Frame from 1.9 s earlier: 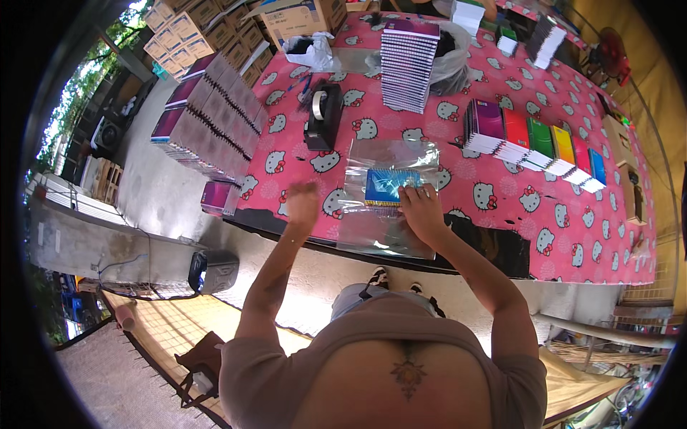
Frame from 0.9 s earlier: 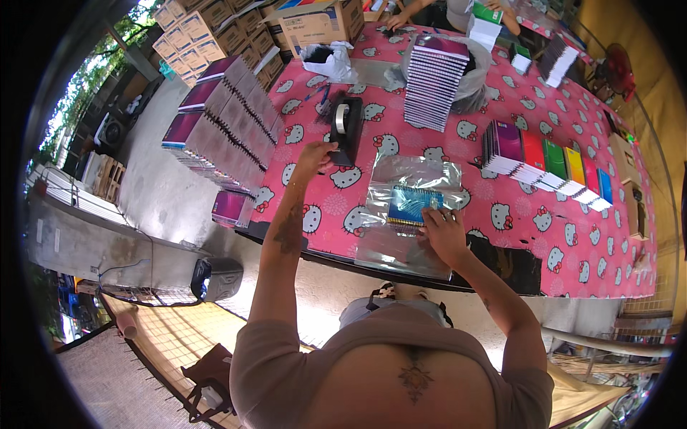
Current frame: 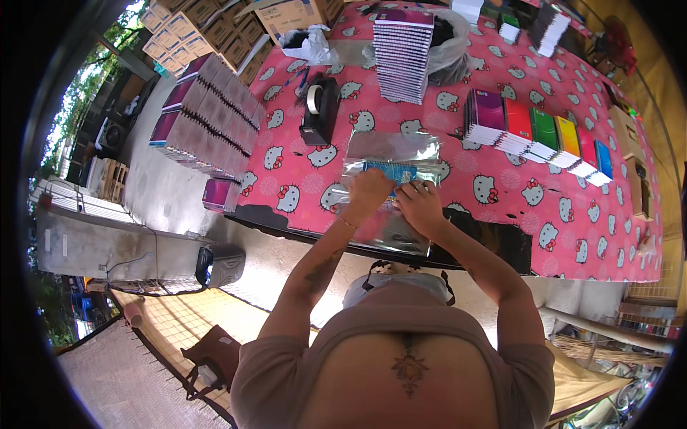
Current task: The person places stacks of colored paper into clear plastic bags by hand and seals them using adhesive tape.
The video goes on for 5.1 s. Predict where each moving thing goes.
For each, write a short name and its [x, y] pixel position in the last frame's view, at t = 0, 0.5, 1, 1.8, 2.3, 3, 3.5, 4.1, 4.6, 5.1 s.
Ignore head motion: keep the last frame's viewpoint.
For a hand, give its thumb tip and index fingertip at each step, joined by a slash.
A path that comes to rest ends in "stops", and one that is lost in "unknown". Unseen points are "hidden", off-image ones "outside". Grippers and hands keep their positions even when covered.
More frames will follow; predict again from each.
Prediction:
left hand: [394, 183]/[379, 186] [392, 208]/[388, 196] [356, 173]/[353, 164] [311, 143]/[311, 141] [363, 164]/[367, 158] [381, 166]/[386, 150] [380, 183]/[385, 165] [347, 133]/[341, 121] [303, 139]/[304, 143] [391, 157]/[384, 149]
right hand: [399, 206]/[398, 189] [387, 174]/[390, 159] [406, 174]/[406, 136] [371, 184]/[372, 161] [403, 174]/[417, 148] [398, 158]/[398, 139] [397, 180]/[394, 169] [397, 167]/[403, 150] stops

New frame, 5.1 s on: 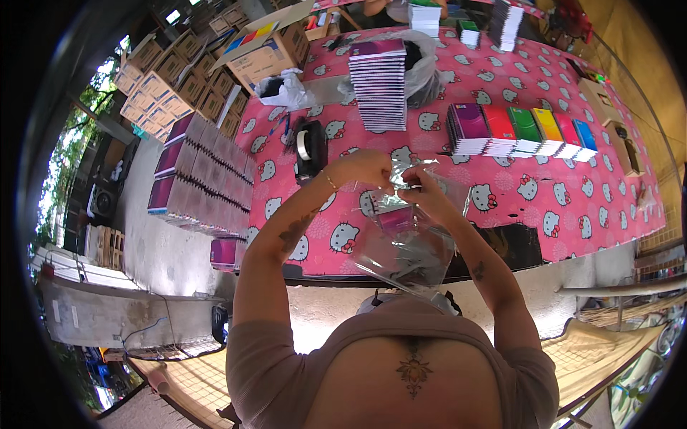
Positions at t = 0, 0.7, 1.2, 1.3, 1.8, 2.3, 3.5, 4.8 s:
plastic-wrapped notebook bundle: [394, 209] [391, 219] [398, 227] [400, 227] [397, 231] stops
left hand: [389, 187]/[380, 180] [394, 213]/[378, 179] [376, 230]/[362, 199] [383, 217]/[381, 198] [301, 170]/[302, 170] [340, 207]/[341, 197] [383, 214]/[384, 192] [306, 175]/[297, 171]
right hand: [400, 194]/[403, 178] [407, 241]/[409, 225] [405, 235]/[397, 207] [405, 220]/[396, 203] [383, 239]/[383, 216] [378, 235]/[379, 212] [403, 210]/[398, 200] [396, 218]/[398, 203]

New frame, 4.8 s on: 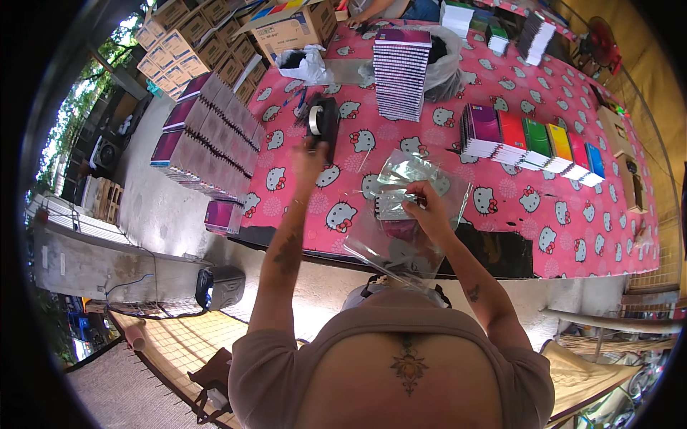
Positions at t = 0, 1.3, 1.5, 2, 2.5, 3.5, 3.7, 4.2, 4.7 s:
plastic-wrapped notebook bundle: [398, 213] [394, 212] [401, 211] [226, 217] [222, 207] stops
stack of assorted spiral notebooks: hidden hidden hidden hidden hidden [598, 198] [572, 227] stops
pink spiral notebook: hidden hidden hidden hidden [572, 144] [588, 158] [571, 209] [559, 225] hidden
yellow spiral notebook: hidden hidden hidden hidden [557, 144] [557, 144] [557, 144] [571, 169] [596, 220]
red spiral notebook: hidden hidden hidden hidden [511, 132] [511, 132] [511, 132] [540, 141] [614, 224]
left hand: [324, 146]/[316, 141] [391, 194]/[396, 195] [386, 210]/[393, 187] [220, 220]/[221, 226] [222, 218]/[202, 225] [577, 174]/[585, 166] [559, 229]/[567, 219] [514, 159]/[519, 144] [550, 182]/[552, 166]
right hand: [403, 204]/[408, 190] [401, 206]/[406, 184] [426, 217]/[434, 197] [434, 231]/[451, 208] [412, 208]/[430, 183] [587, 218]/[589, 210] [567, 235]/[568, 227] [562, 199]/[561, 189] [578, 182]/[581, 170]

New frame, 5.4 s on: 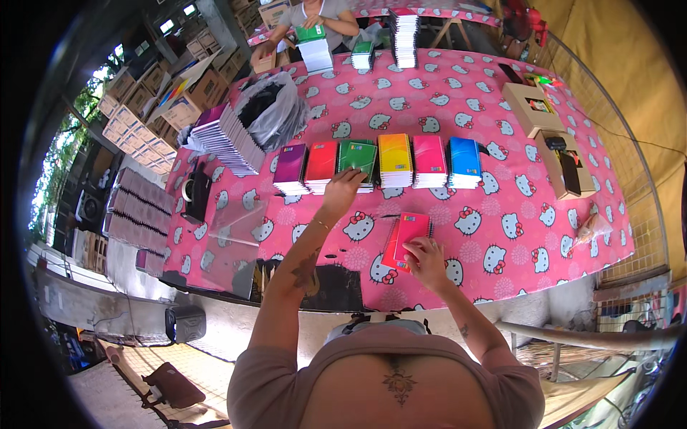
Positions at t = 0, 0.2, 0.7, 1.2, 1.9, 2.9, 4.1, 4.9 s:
stack of assorted spiral notebooks: [409, 241] [415, 241] [408, 243] [408, 243] [401, 245] [405, 247] [313, 272] [322, 280]
green spiral notebook: [356, 160] [370, 164] [402, 247] [402, 247] hidden hidden hidden hidden
green spiral notebook: hidden hidden [361, 158] [367, 158] [414, 242] [421, 243] hidden hidden
red spiral notebook: [321, 161] [321, 161] [321, 161] [333, 158] [395, 248] [403, 247] hidden hidden
purple spiral notebook: [290, 163] [290, 163] [290, 163] [290, 163] [290, 163] [381, 206] hidden hidden
left hand: [356, 176]/[363, 168] [375, 180]/[383, 166] [387, 211]/[386, 193] [321, 168]/[319, 153] [392, 231]/[383, 219] [367, 198]/[375, 190] [313, 287]/[306, 256] [333, 311]/[324, 262]
right hand: [408, 256]/[406, 245] [422, 254]/[424, 241] [430, 221]/[432, 210] [359, 182]/[353, 168] [430, 237]/[435, 222] [428, 237]/[428, 232] [315, 290]/[337, 251] [318, 286]/[332, 259]

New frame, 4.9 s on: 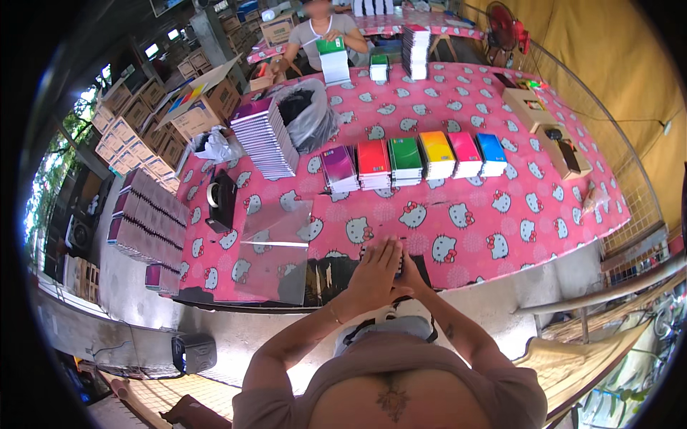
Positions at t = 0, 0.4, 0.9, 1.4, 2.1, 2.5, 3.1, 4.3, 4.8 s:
stack of assorted spiral notebooks: [393, 266] [350, 260] [289, 247] stops
clear plastic sheet: [275, 250] [275, 250] [275, 250] [275, 250] [268, 252] [267, 252] [261, 255] [268, 241] [266, 249]
left hand: [412, 292]/[400, 244] [358, 273]/[331, 246] [278, 237]/[278, 245] [274, 231]/[275, 248] [270, 280]/[267, 275] [270, 284]/[270, 280] [266, 282]/[265, 278] [290, 213]/[289, 205] [283, 244]/[284, 243]
right hand: [381, 278]/[391, 248] [353, 274]/[359, 238] [330, 260]/[325, 230] [310, 242]/[317, 237] [320, 280]/[318, 270] [317, 279]/[318, 278] [314, 280]/[313, 272] [284, 273]/[276, 255] [284, 274]/[280, 258]

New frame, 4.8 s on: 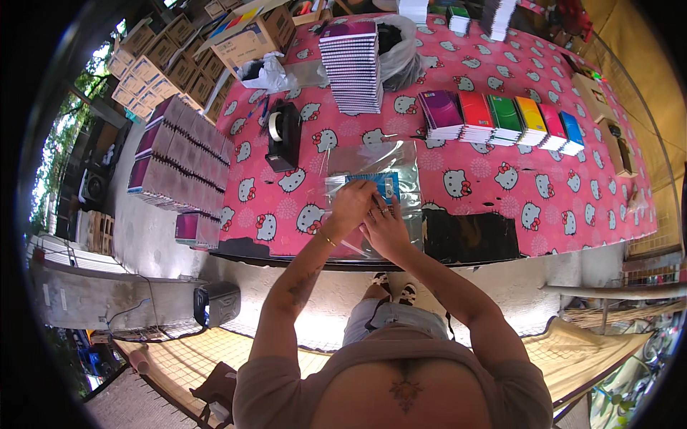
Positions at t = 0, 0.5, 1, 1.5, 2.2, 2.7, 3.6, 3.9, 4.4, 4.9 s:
left hand: [372, 192]/[373, 190] [370, 193]/[374, 185] [368, 199]/[371, 193] [372, 207]/[372, 197] [281, 148]/[280, 152] [278, 176]/[276, 179] [382, 212]/[385, 197] [347, 200]/[348, 183] [281, 150]/[278, 149] [274, 167]/[272, 165]
right hand: [365, 226]/[364, 208] [409, 174]/[411, 160] [374, 223]/[377, 202] [379, 209]/[377, 196] [392, 214]/[388, 199] [385, 216]/[382, 199] [366, 163]/[374, 166] [388, 142]/[387, 157] [372, 195]/[369, 175] [356, 199]/[358, 179]

